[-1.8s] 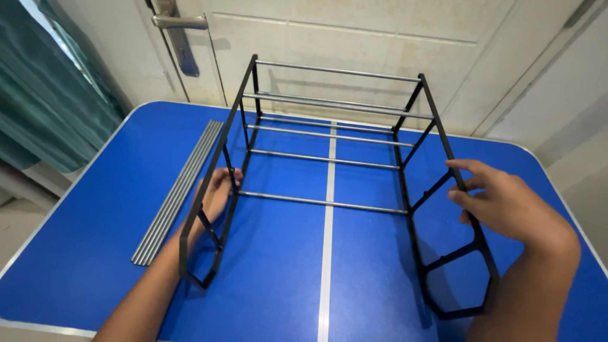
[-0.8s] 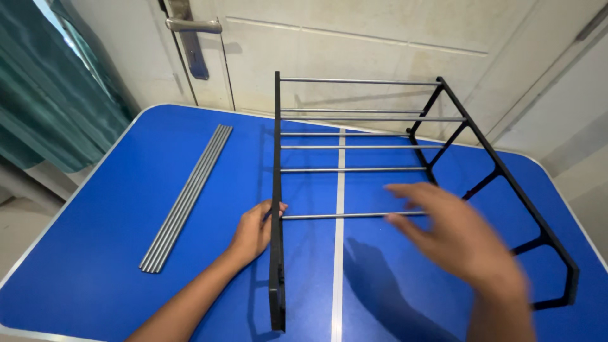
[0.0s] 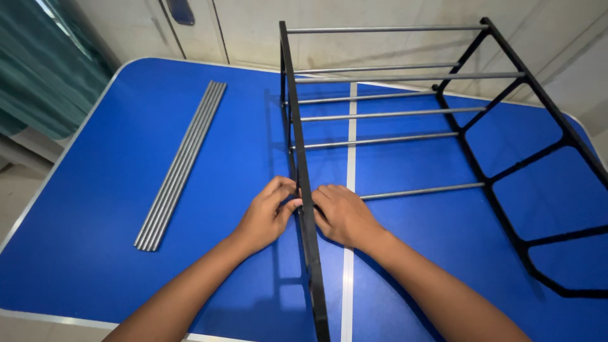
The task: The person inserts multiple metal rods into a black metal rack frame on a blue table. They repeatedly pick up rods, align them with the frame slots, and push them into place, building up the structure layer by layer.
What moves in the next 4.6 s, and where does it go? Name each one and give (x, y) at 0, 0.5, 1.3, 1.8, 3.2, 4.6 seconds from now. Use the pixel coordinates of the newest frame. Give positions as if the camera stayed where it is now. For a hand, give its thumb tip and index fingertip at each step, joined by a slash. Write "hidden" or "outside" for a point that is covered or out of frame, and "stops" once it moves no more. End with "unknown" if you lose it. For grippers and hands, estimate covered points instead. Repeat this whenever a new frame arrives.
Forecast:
black rack frame with metal crossbars: (404, 143) (404, 143) (404, 143) (404, 143) (404, 155) (400, 154)
silver metal rod: (394, 194) (396, 194) (394, 199) (393, 199) (394, 206) (464, 165)
left hand: (300, 202)/(300, 194) (300, 202)/(299, 195) (298, 202)/(296, 195) (295, 200)/(294, 190) (310, 218)/(308, 210) (268, 180)/(276, 194)
right hand: (311, 212)/(309, 200) (307, 212)/(306, 196) (306, 212)/(316, 206) (315, 211)/(309, 199) (562, 156)/(575, 132) outside/(543, 150)

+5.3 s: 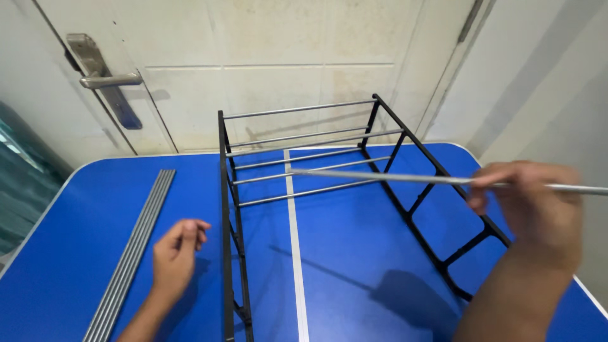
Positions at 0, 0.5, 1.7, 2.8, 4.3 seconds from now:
silver metal rod: (454, 181) (380, 198) (324, 208) (301, 238) (287, 144)
left hand: (192, 222)/(208, 228) (279, 249)/(287, 217) (261, 198)/(272, 157) (298, 228)/(308, 204) (234, 182)/(234, 166)
right hand: (533, 174)/(486, 187) (469, 185)/(422, 199) (387, 187)/(353, 178) (300, 267)/(283, 245) (356, 180)/(354, 163)

